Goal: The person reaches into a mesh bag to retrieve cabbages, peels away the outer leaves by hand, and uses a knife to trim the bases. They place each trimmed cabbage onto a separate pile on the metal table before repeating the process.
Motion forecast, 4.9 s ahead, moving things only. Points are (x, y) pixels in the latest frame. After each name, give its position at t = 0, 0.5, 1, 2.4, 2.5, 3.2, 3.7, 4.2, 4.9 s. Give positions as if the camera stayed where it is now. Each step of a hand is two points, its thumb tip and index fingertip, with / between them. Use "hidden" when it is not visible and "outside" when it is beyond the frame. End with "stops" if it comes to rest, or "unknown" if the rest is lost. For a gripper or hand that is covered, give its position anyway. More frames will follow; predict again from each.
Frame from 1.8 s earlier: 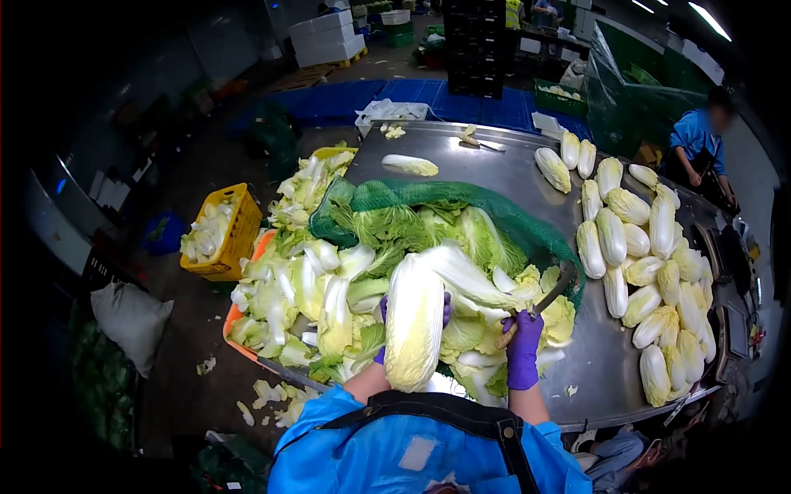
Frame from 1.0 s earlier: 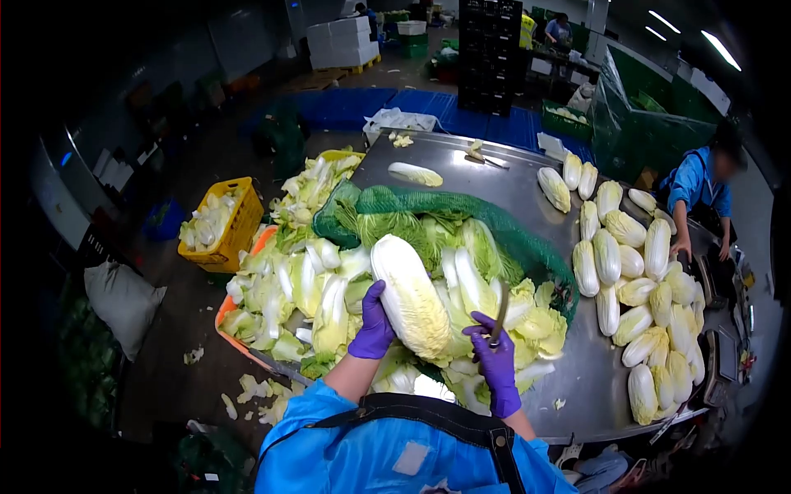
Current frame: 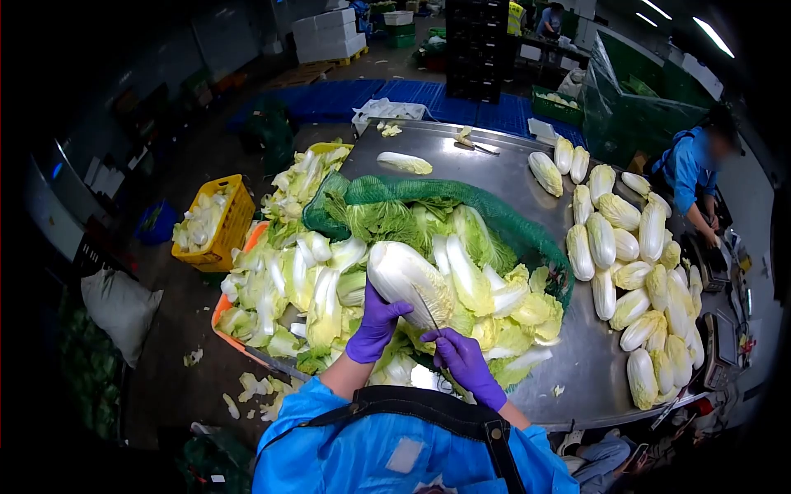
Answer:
curved trimming knife: (434, 324) (434, 325) (469, 322) (471, 320) (472, 324) (520, 303) (518, 301) (495, 315) (495, 311)
large pale napa cabbage: (410, 287) (406, 282) (433, 291) (439, 294) (438, 293) (440, 307) (435, 302) (446, 293) (455, 295)
left hand: (410, 308)/(387, 261) (400, 296)/(384, 258) (454, 323)/(416, 265) (458, 319)/(421, 269) (460, 320)/(420, 269) (431, 301)/(426, 274) (413, 288)/(418, 274) (397, 276)/(412, 258) (422, 274)/(441, 265)
right hand: (436, 341)/(427, 340) (441, 342)/(433, 337) (450, 319)/(464, 294) (453, 321)/(467, 295) (455, 320)/(466, 300) (476, 316)/(477, 308) (484, 316)/(489, 305) (471, 343)/(468, 304) (467, 340)/(480, 302)

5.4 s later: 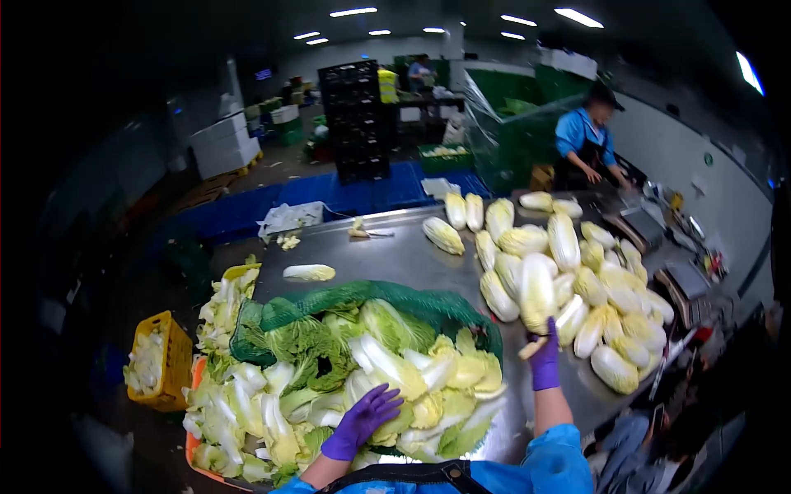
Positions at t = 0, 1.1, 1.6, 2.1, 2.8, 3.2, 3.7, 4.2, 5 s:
curved trimming knife: (533, 347) (478, 420) (468, 420) (438, 387) (449, 393) (450, 389) (497, 404) (443, 398) (428, 392)
leafy green napa cabbage: (303, 342) (303, 342) (303, 342) (303, 342) (300, 346) (311, 337) (374, 428) (381, 435) (375, 431)
bunch of loose cabbage leaves: (391, 417) (353, 420) (295, 436) (215, 378) hidden hidden hidden hidden hidden
left hand: (368, 401)/(388, 386) (379, 451)/(390, 438) (283, 430)/(283, 428) (248, 361)/(245, 354) (303, 338)/(306, 326) (301, 324)/(292, 305) (461, 435)/(459, 410) (369, 460)/(354, 419) (383, 454)/(362, 422)
right hand: (550, 318)/(540, 314) (473, 393)/(465, 385) (461, 394)/(454, 387) (427, 398)/(421, 391) (439, 402)/(432, 399) (437, 400)/(430, 394) (466, 406)/(468, 392) (438, 413)/(445, 396) (423, 407)/(426, 405)

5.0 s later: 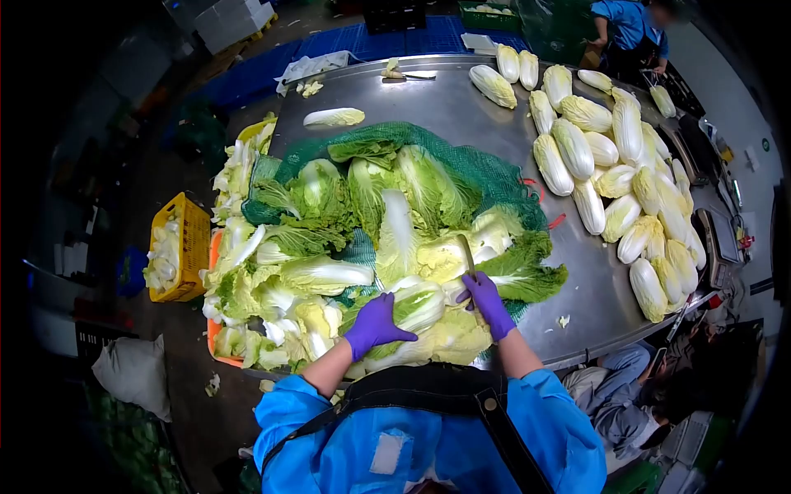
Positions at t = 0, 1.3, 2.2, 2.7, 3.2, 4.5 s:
curved trimming knife: (468, 263) (417, 267) (440, 294) (448, 270) (465, 273) (507, 295)
leafy green napa cabbage: (405, 308) (381, 299) (399, 306) (395, 282) (425, 263) (445, 304)
left hand: (412, 336)/(391, 295) (386, 297)/(377, 291) (387, 334)/(390, 292) (397, 293)/(377, 265) (423, 287)/(417, 253) (366, 257)/(362, 261)
right hand: (461, 281)/(464, 278) (427, 286)/(427, 279) (441, 310)/(444, 286) (448, 286)/(450, 274) (467, 288)/(471, 285) (463, 317)/(481, 282)

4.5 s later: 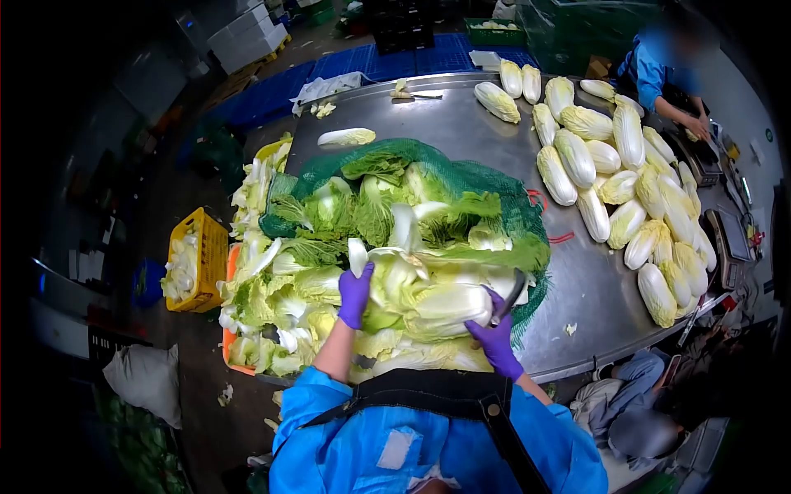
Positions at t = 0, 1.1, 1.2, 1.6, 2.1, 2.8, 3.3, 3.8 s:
curved trimming knife: (508, 300) (433, 337) (441, 330) (520, 272) (426, 321) (441, 292) (427, 302) (486, 274)
leafy green napa cabbage: (447, 309) (415, 330) (409, 326) (358, 309) (388, 310) (416, 315) (416, 316) (372, 309)
cabbage stump with outer leaves: (426, 257) (439, 270) stops
left hand: (375, 268)/(372, 272) (419, 350)/(423, 306) (413, 349)/(417, 302) (313, 299)/(331, 269) (349, 288)/(378, 275) (424, 338)/(416, 287) (416, 340)/(420, 294) (342, 292)/(364, 272)
right hand: (465, 322)/(482, 289) (435, 342)/(427, 310) (440, 336)/(434, 314) (514, 292)/(518, 268) (419, 354)/(414, 304) (427, 332)/(437, 282) (438, 323)/(429, 286) (473, 311)/(458, 292)

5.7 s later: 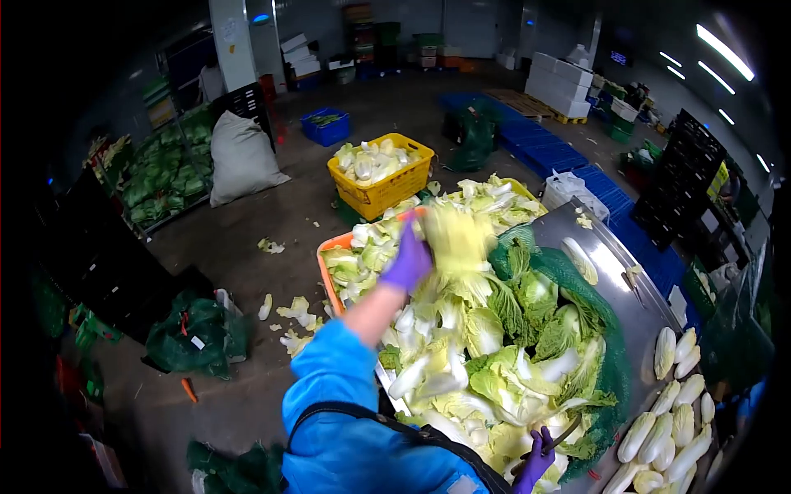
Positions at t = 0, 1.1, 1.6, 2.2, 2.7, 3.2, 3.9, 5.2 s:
curved trimming knife: (555, 442) (557, 449) (556, 468) (556, 468) (558, 447) (559, 451) (590, 412) (594, 386)
light green napa cabbage: (572, 346) (572, 346) (572, 346) (572, 346) (572, 346) (572, 346) (585, 368) (541, 399)
cabbage stump with outer leaves: (556, 405) (556, 405) (556, 405) (548, 375) (415, 210) hidden hidden hidden
left hand: (415, 218)/(445, 227) (531, 429)/(556, 402) (518, 421)/(550, 396) (518, 390)/(523, 372) (424, 200)/(412, 184) (559, 336)/(570, 304) (565, 397)/(587, 368) (550, 390)/(538, 354)
right hand: (538, 438)/(539, 432) (534, 445)/(540, 439) (548, 456)/(552, 450) (543, 460)/(548, 452) (539, 445)/(543, 438) (540, 452)/(544, 447) (572, 420)/(585, 411) (570, 397)/(572, 392)

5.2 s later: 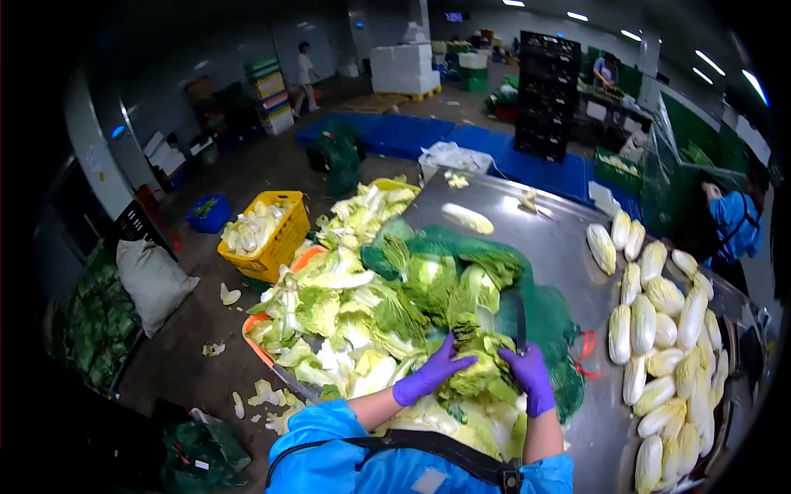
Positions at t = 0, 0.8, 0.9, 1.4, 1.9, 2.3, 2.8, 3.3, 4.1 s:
curved trimming knife: (520, 329) (522, 337) (522, 338) (523, 344) (595, 356) (506, 357) (513, 353) (531, 378) (482, 393)
light green napa cabbage: (477, 366) (465, 367) (476, 365) (481, 374) (472, 381) (479, 377) (456, 382) (472, 380) hidden
left hand: (471, 357)/(449, 329) (451, 380)/(439, 338) (464, 382)/(457, 335) (482, 386)/(472, 347) (466, 383)/(465, 347) (487, 385)/(484, 352) (429, 393)/(435, 374) (460, 406)/(470, 357) unknown
right hand: (500, 352)/(503, 345) (547, 368)/(574, 349) (503, 371)/(524, 346) (504, 358)/(503, 365) (571, 361)/(574, 359) (501, 366)/(511, 361) (510, 362)/(512, 363) (518, 395)/(524, 392) (479, 415)/(484, 412)

